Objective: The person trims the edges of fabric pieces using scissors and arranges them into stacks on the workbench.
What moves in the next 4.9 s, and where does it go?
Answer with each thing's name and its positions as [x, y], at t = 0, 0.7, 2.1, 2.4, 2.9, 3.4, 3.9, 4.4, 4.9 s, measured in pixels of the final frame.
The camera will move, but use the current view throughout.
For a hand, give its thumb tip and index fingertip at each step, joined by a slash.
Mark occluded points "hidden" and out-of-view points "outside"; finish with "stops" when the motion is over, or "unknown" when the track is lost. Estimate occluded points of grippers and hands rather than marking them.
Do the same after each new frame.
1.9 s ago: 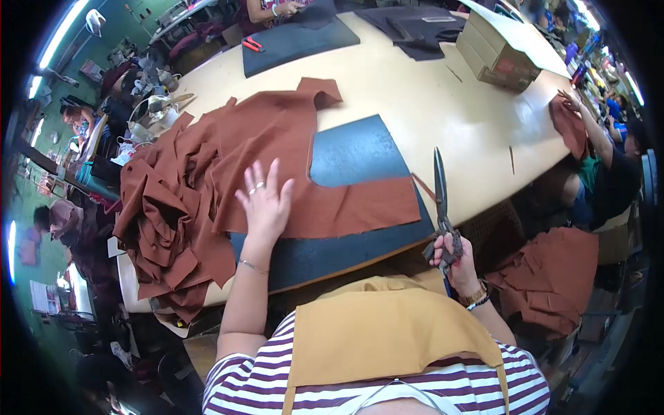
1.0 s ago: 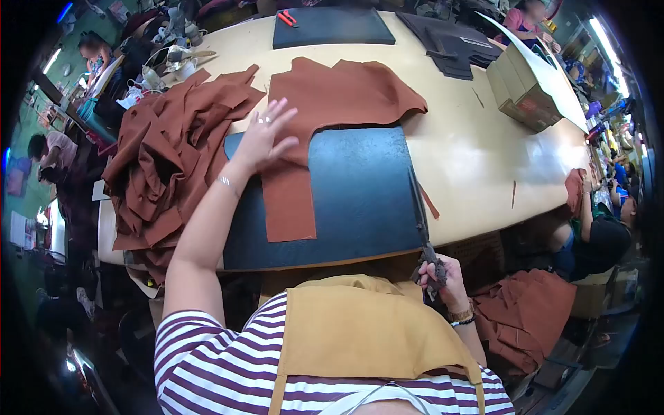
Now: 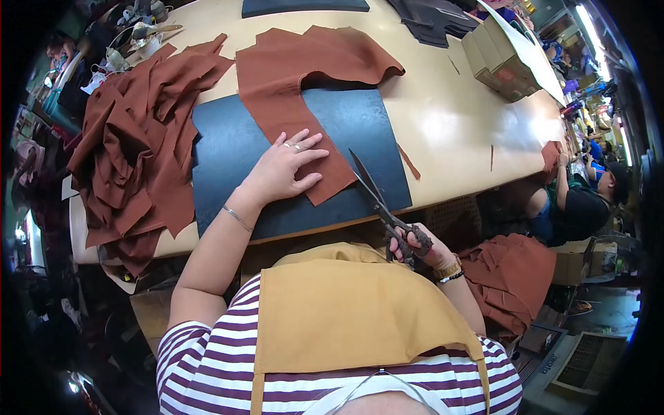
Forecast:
large metal scissors: [386, 215] [387, 211] [376, 210] [376, 209] [375, 208] [376, 214] [373, 210] [371, 207] [370, 205]
rust-brown U-shaped fabric piece: [290, 66] [292, 68] [295, 72] [297, 74] [301, 79] [303, 81] [305, 82] [309, 81] [314, 79]
left hand: [317, 177]/[325, 153] [316, 186]/[327, 161] [325, 186]/[313, 136] [325, 185]/[314, 139] [323, 181]/[306, 130] unknown
right hand: [409, 235]/[395, 249] [409, 229]/[399, 243] [389, 237]/[387, 246] [386, 236]/[386, 245] [386, 233]/[385, 243] [396, 242]/[392, 252] [385, 236]/[384, 246] [381, 230]/[380, 240] [380, 229]/[379, 240]

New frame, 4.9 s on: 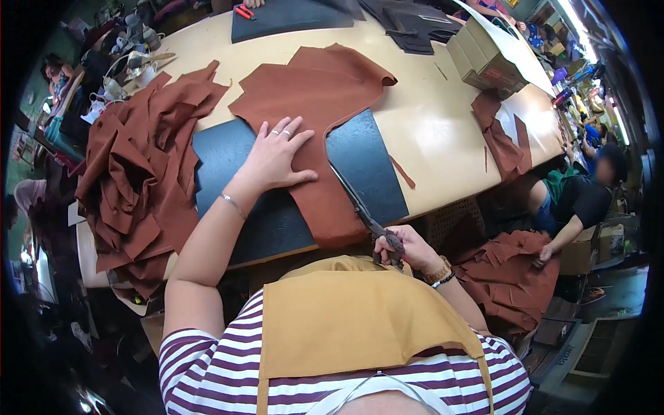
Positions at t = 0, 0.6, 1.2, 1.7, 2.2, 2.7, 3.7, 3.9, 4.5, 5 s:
rust-brown U-shaped fabric piece: [304, 102] [306, 107] [307, 109] [308, 111] [305, 114] [294, 128] [285, 128] [284, 129] [283, 131] [282, 138]

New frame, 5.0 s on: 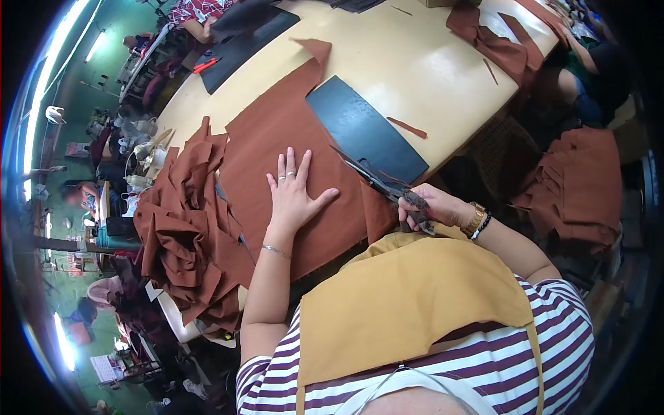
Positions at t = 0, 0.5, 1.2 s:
right hand: [399, 202]/[407, 219] [407, 214]/[407, 221] [410, 212]/[413, 221]

